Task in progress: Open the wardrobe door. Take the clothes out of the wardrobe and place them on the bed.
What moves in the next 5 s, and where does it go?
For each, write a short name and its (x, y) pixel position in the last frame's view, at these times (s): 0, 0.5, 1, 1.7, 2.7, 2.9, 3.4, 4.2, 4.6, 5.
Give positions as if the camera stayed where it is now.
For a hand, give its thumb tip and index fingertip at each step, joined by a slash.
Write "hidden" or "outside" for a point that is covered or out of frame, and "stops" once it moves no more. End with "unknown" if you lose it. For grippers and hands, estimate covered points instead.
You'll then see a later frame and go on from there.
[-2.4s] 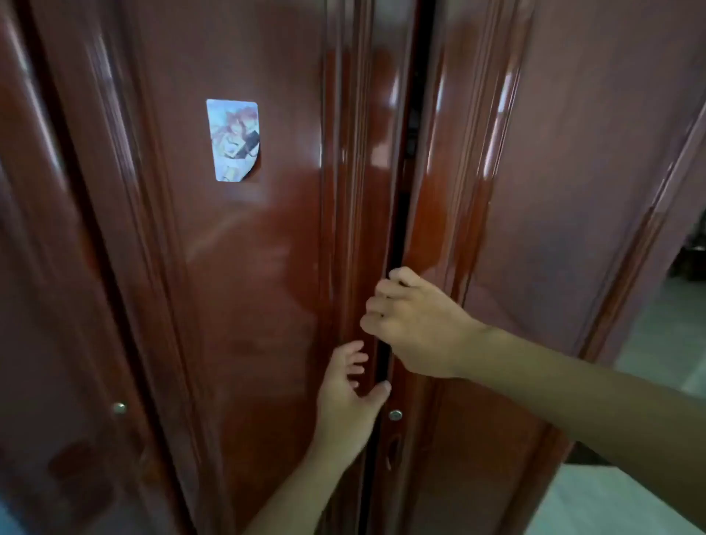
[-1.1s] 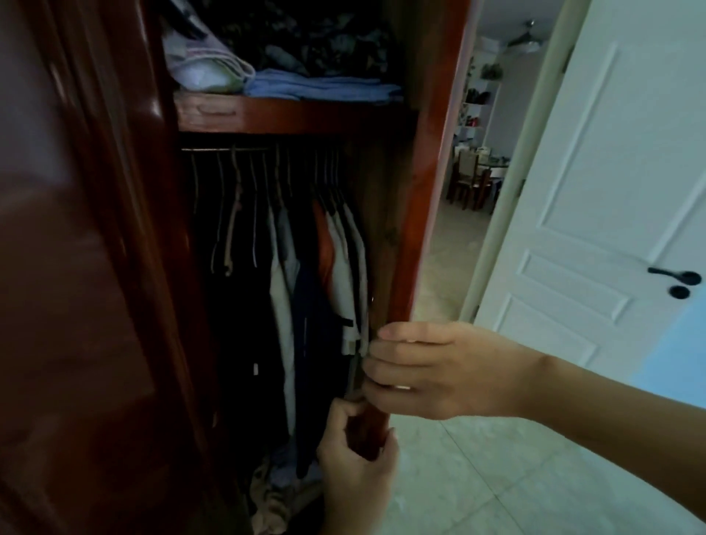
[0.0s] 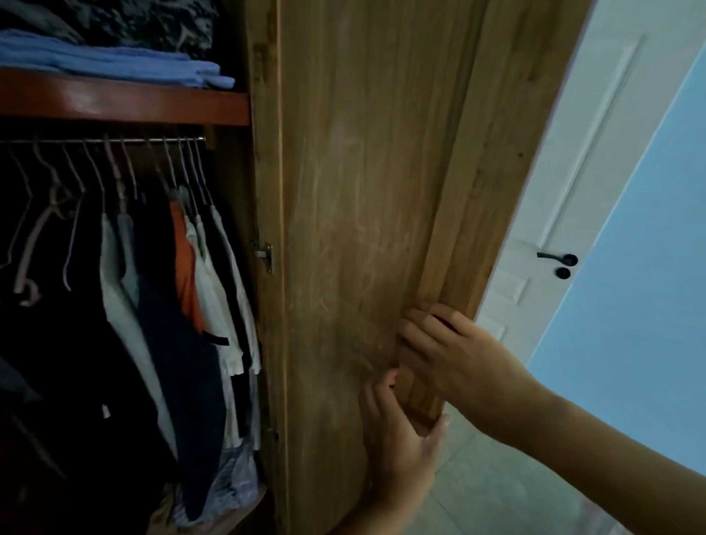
plain wooden wardrobe door: (386, 243) (319, 206) stops
left hand: (450, 416)/(402, 367) (205, 414)/(224, 320) outside outside unknown
right hand: (444, 374)/(412, 345) (269, 395)/(261, 336) outside outside unknown

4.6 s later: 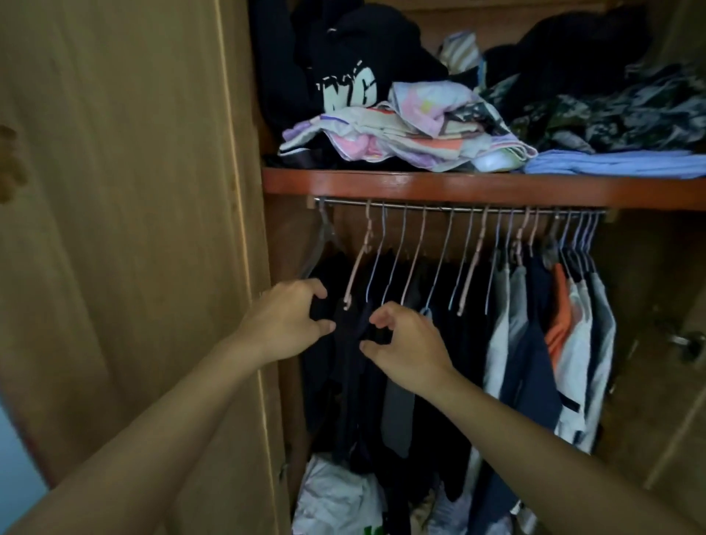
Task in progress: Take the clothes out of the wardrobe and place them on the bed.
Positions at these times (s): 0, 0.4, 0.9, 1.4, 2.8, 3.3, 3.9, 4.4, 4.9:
white long-sleeve top on hanger: (601, 353) (601, 353) (601, 353) (601, 353) (596, 344) (601, 348) (608, 365) (635, 425) outside
left hand: (337, 320)/(327, 286) (368, 321)/(358, 293) (421, 325)/(417, 291) (515, 311)/(505, 285) (540, 300)/(534, 287) (548, 292)/(544, 280) (571, 306)/(574, 298) (608, 326)/(614, 301) outside
right hand: (361, 340)/(369, 320) (396, 328)/(403, 307) (456, 327)/(467, 310) (541, 309)/(553, 297) (598, 282)/(602, 286) (616, 286)/(623, 282) (658, 327)/(650, 332) outside outside

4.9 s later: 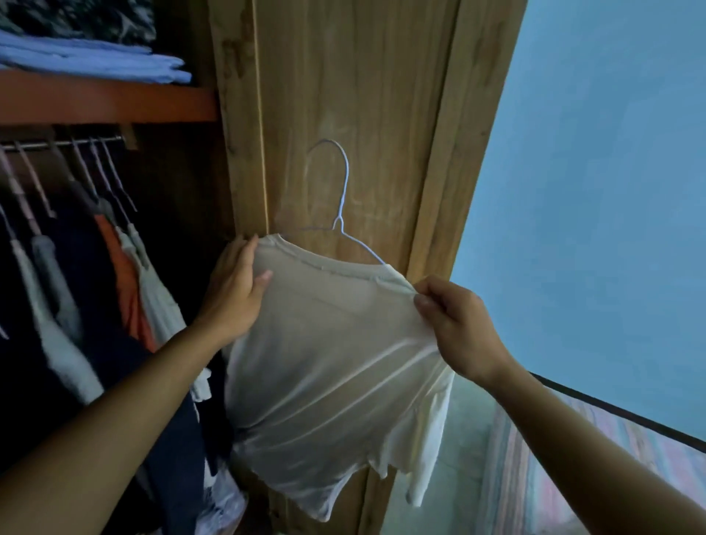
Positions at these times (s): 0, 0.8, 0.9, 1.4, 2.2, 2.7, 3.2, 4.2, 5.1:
white long-sleeve top on hanger: (331, 364) (624, 488) (638, 513) outside outside outside outside outside outside
left hand: (267, 267)/(253, 233) (549, 324)/(524, 341) (578, 342)/(555, 360) outside/(692, 459) outside outside outside outside/(672, 528) (440, 372)/(442, 341)
right hand: (419, 297)/(424, 313) outside outside outside outside outside outside outside (454, 381)/(448, 360)

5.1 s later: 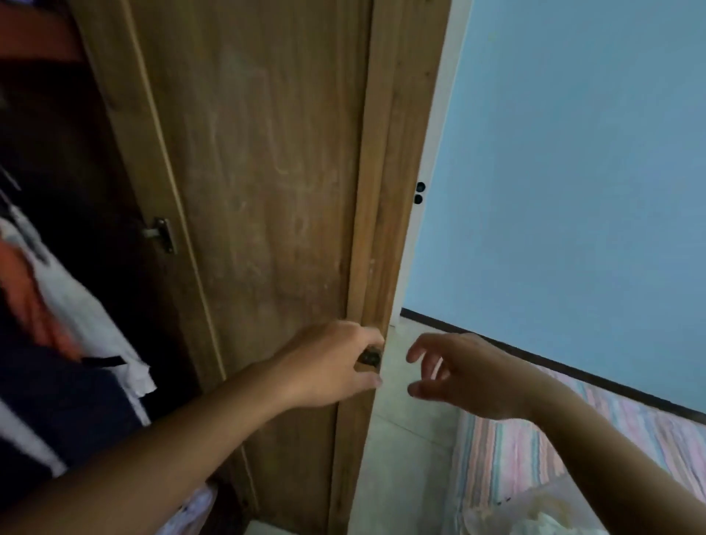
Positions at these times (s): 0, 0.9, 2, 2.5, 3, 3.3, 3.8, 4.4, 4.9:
black sweatshirt on hanger: hidden (69, 369) (92, 302) (90, 288) (80, 281) (83, 299) (97, 332) (180, 377) (323, 418)
left hand: (389, 375)/(394, 336) (51, 312)/(33, 276) outside outside outside outside (6, 246)/outside (80, 240)/(76, 211) (240, 282)/(251, 286)
right hand: (405, 384)/(400, 358) (105, 311)/(115, 301) (18, 198)/(28, 201) (13, 183)/(30, 189) outside/(7, 153) (12, 176)/(36, 185) (89, 213)/(100, 218) (222, 245)/(218, 251) (406, 291)/(402, 305)

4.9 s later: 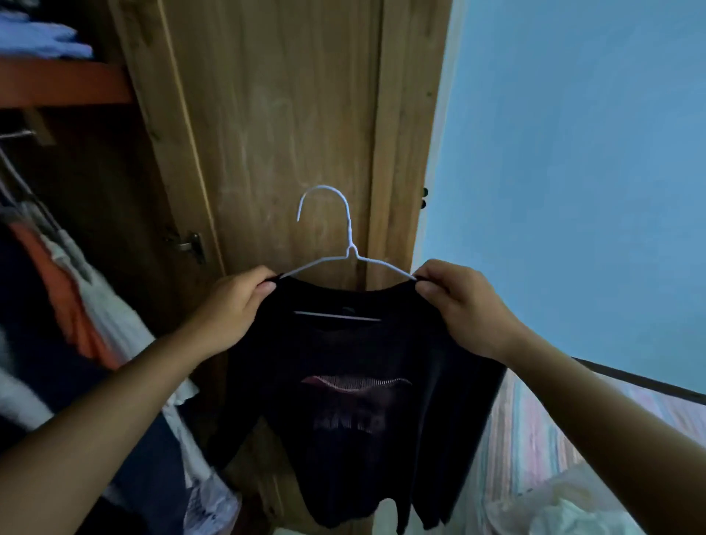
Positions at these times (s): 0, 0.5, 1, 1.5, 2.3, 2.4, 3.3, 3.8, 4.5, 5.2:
black sweatshirt on hanger: (353, 397) (518, 430) (648, 512) outside outside outside outside outside outside outside
left hand: (271, 283)/(279, 287) (452, 287)/(458, 293) (594, 328)/(596, 338) (694, 405)/(696, 414) outside outside outside outside outside (619, 499)/(610, 450)
right hand: (420, 282)/(417, 294) (621, 335)/(618, 345) outside outside outside outside outside outside outside outside

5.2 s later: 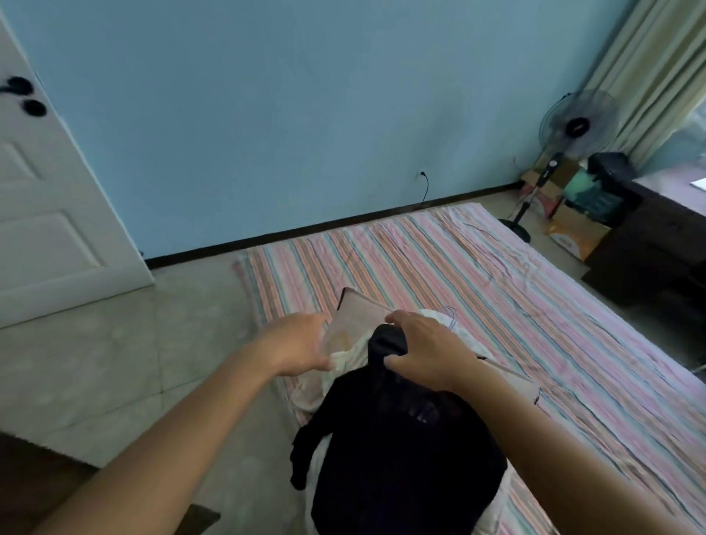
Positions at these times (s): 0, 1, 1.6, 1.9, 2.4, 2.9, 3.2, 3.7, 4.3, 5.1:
left hand: (336, 367)/(323, 322) outside unknown
right hand: (389, 355)/(387, 313) outside unknown

